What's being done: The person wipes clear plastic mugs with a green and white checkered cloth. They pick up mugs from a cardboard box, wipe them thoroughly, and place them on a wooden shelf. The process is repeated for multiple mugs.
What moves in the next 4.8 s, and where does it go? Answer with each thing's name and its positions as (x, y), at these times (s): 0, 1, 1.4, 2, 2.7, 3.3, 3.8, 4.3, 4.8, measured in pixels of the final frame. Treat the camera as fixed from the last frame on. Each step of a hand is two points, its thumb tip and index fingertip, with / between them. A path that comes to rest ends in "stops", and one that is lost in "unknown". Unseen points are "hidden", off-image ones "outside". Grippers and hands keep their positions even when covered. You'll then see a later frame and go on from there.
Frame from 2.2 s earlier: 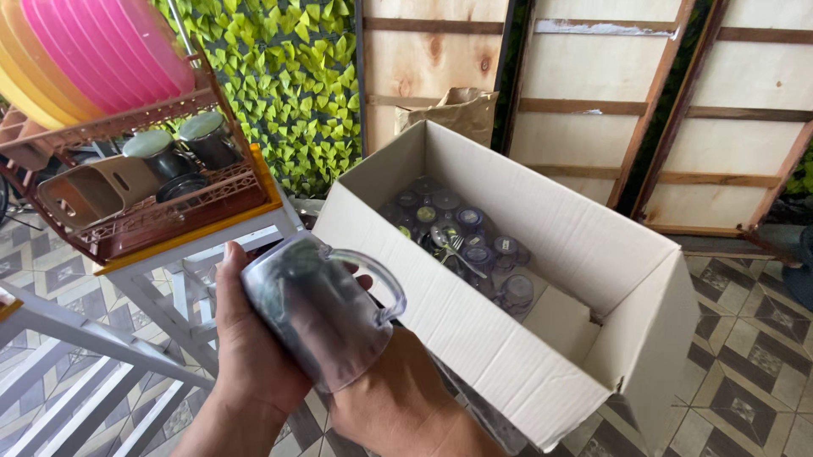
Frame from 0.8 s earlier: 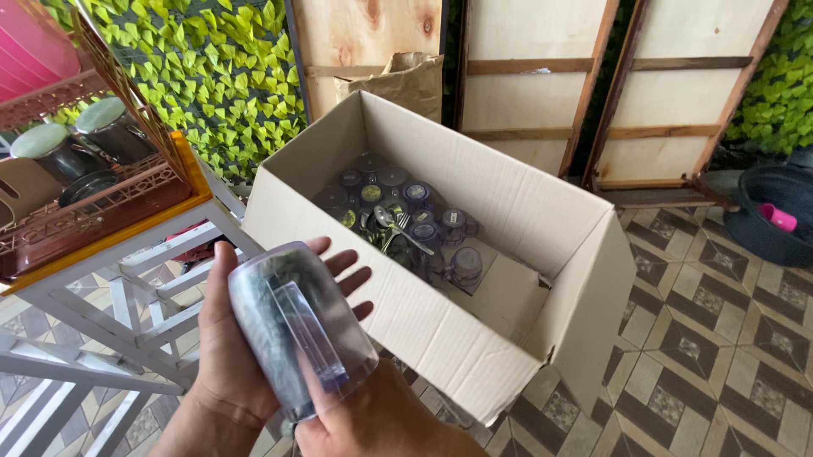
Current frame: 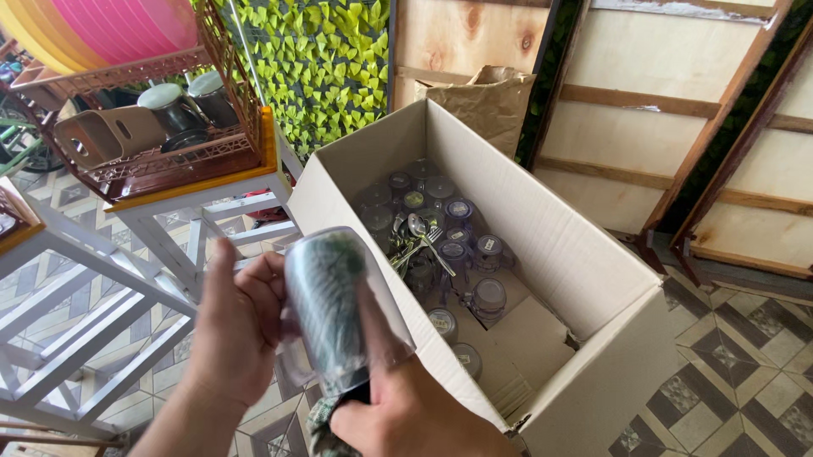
clear plastic mug with handle: (343, 311) (298, 323) (193, 352) outside outside outside outside outside outside
green and white checkered cloth: (333, 330) (276, 342) (165, 359) outside outside outside outside outside outside
left hand: (231, 247)/(315, 254) (166, 285)/(271, 280) (84, 323)/(208, 300) outside outside outside outside outside outside
right hand: (344, 401)/(346, 267) (296, 421)/(270, 301) (175, 450)/(154, 318) outside outside/(4, 383) outside outside outside outside

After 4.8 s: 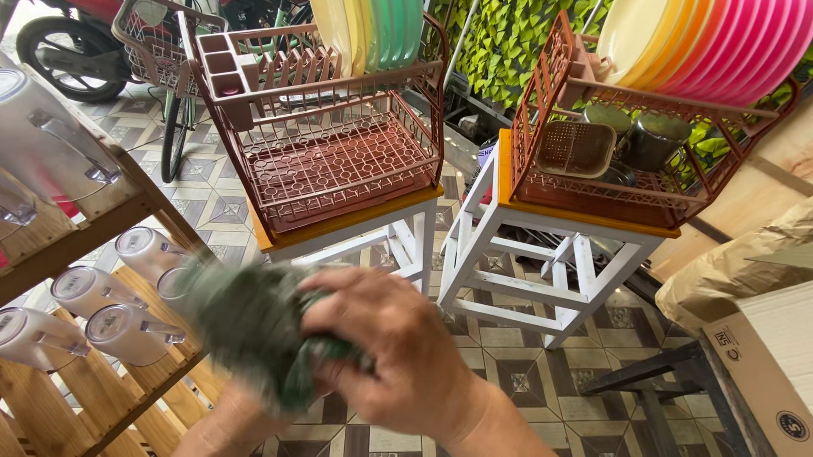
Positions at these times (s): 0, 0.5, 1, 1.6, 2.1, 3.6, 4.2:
clear plastic mug with handle: (348, 347) (315, 333) (186, 390) (71, 383) (59, 376) hidden hidden
green and white checkered cloth: (260, 328) (305, 255) (207, 332) (115, 382) (125, 368) outside outside
left hand: (346, 370)/(340, 320) (342, 370)/(315, 296) (218, 411)/(166, 355) (106, 392)/(28, 370) (92, 389)/(48, 362) outside outside
right hand: (319, 341)/(324, 315) (334, 286)/(332, 265) (217, 365)/(229, 337) (128, 403)/(136, 354) (139, 387)/(140, 340) outside outside

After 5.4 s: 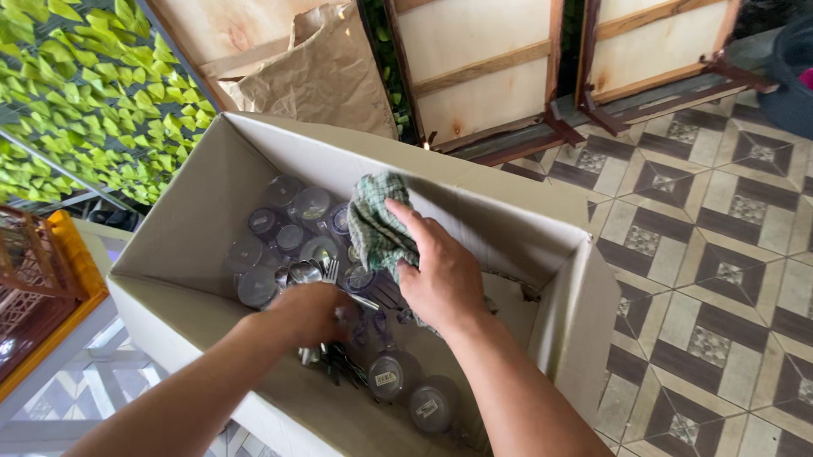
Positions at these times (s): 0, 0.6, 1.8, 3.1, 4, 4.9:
green and white checkered cloth: (381, 225) (394, 218) outside outside outside outside
clear plastic mug with red label: (390, 376) (413, 369) outside outside outside outside
left hand: (345, 337)/(341, 323) (404, 397)/(409, 354) outside outside outside outside
right hand: (401, 263)/(392, 202) (409, 259)/(407, 195) outside outside outside outside

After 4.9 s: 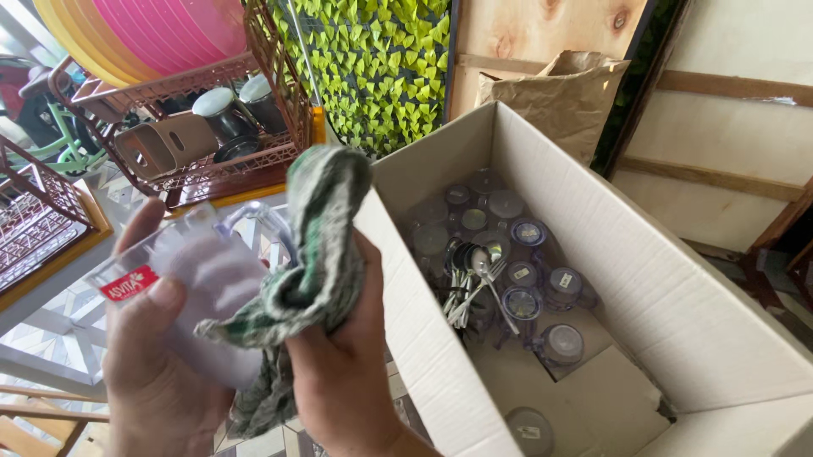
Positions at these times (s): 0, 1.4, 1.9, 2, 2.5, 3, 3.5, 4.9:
green and white checkered cloth: (309, 273) outside outside outside outside (437, 454) (398, 433) (471, 425)
clear plastic mug with red label: (193, 298) outside outside outside outside outside outside outside
left hand: (178, 295)/(165, 205) outside/(21, 388) outside/(70, 408) outside/(93, 407) outside/(169, 403) outside/(242, 420) outside/(289, 403) outside/(331, 389)
right hand: (278, 290)/(320, 215) outside/(130, 408) outside outside/(137, 448) outside/(255, 442) outside/(389, 456) outside/(371, 447) outside/(445, 408)

